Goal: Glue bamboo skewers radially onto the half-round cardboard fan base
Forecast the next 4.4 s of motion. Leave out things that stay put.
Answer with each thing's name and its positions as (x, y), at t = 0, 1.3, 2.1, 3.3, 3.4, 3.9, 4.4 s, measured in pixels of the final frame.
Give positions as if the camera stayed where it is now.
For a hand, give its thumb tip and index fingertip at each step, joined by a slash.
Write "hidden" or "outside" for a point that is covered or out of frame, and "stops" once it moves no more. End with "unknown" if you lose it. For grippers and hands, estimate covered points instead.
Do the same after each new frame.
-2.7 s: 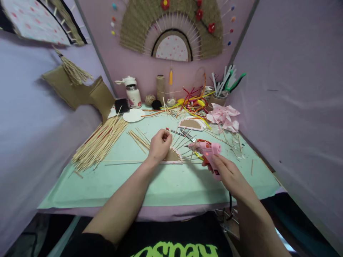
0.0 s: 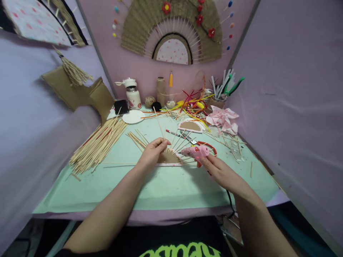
ball of jute twine: (150, 101) (150, 101) (150, 101) (138, 116) (137, 117) (137, 110) (145, 99)
bamboo skewer: (160, 128) (167, 144) (167, 143) (127, 112) (125, 110) (133, 101) (154, 97)

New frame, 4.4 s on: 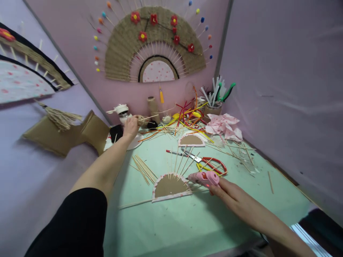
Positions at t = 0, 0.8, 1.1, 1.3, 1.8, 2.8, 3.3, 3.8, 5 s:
pink hot glue gun: (206, 179) (238, 161) (233, 156) (229, 156) (197, 175) (194, 176) stops
bamboo skewer: (148, 118) (131, 116) (142, 116) (153, 120) (149, 114) (144, 115) stops
left hand: (138, 125)/(139, 119) (132, 121)/(132, 125) (144, 125)/(146, 132) (159, 128)/(159, 135) (158, 135)/(156, 136) (152, 131)/(151, 133) stops
right hand: (207, 183)/(208, 193) (240, 163)/(231, 172) (235, 157)/(226, 163) (226, 156)/(220, 164) (194, 177)/(197, 183) (191, 177)/(199, 186) (191, 179)/(200, 187) (191, 179)/(199, 187) (191, 181)/(201, 191)

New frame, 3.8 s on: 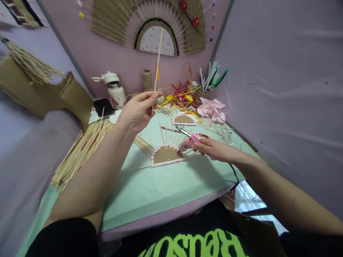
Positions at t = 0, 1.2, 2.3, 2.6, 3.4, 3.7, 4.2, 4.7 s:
bamboo skewer: (157, 72) (157, 73) (158, 76) (158, 77) stops

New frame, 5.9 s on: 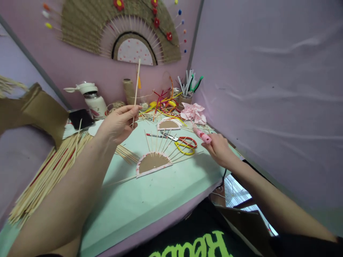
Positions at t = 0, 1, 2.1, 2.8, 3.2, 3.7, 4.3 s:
pink hot glue gun: (203, 136) (219, 141) stops
bamboo skewer: (136, 93) (171, 140) (168, 146) (172, 145) (174, 145) stops
left hand: (142, 108)/(139, 109) (172, 148)/(170, 151) (161, 153)/(160, 154) (164, 152)/(165, 153) (166, 154)/(168, 152) (167, 155)/(168, 156) (167, 156)/(166, 157)
right hand: (202, 140)/(200, 140) (172, 137)/(169, 139) (174, 141)/(172, 145) (188, 128)/(184, 129) (193, 136)/(188, 137) (193, 137)/(188, 137) (194, 132)/(187, 131)

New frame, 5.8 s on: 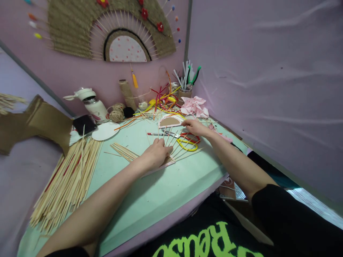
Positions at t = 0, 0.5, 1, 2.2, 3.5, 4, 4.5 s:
pink hot glue gun: (217, 133) (217, 133) (217, 133) (214, 133) (174, 148) stops
bamboo skewer: hidden hidden hidden (162, 119) (146, 109) stops
left hand: (169, 154)/(170, 154) (162, 149)/(165, 146) (164, 146)/(164, 148) (161, 124)/(160, 129) (146, 118)/(146, 119) stops
right hand: (188, 126)/(180, 126) (183, 133)/(174, 134) (205, 129)/(199, 128) (215, 139)/(215, 136) (178, 146)/(183, 156) (175, 148)/(182, 157) (174, 148)/(185, 157)

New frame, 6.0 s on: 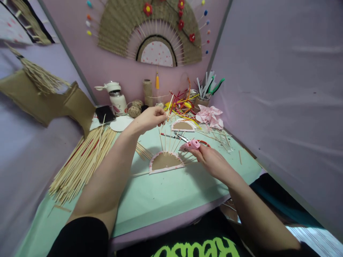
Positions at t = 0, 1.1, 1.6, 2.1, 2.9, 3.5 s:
pink hot glue gun: (191, 146) (233, 144) (244, 142) stops
bamboo skewer: (168, 111) (181, 141) (183, 137) (184, 137) (183, 137) (182, 144)
left hand: (167, 117)/(166, 119) (181, 142)/(181, 144) (181, 143)/(181, 144) (181, 143)/(181, 144) (180, 143)/(180, 144) (177, 139)/(177, 142)
right hand: (190, 148)/(190, 151) (228, 145)/(236, 142) (218, 144)/(221, 138) (213, 146)/(215, 140) (212, 146)/(214, 142) (207, 148)/(204, 145)

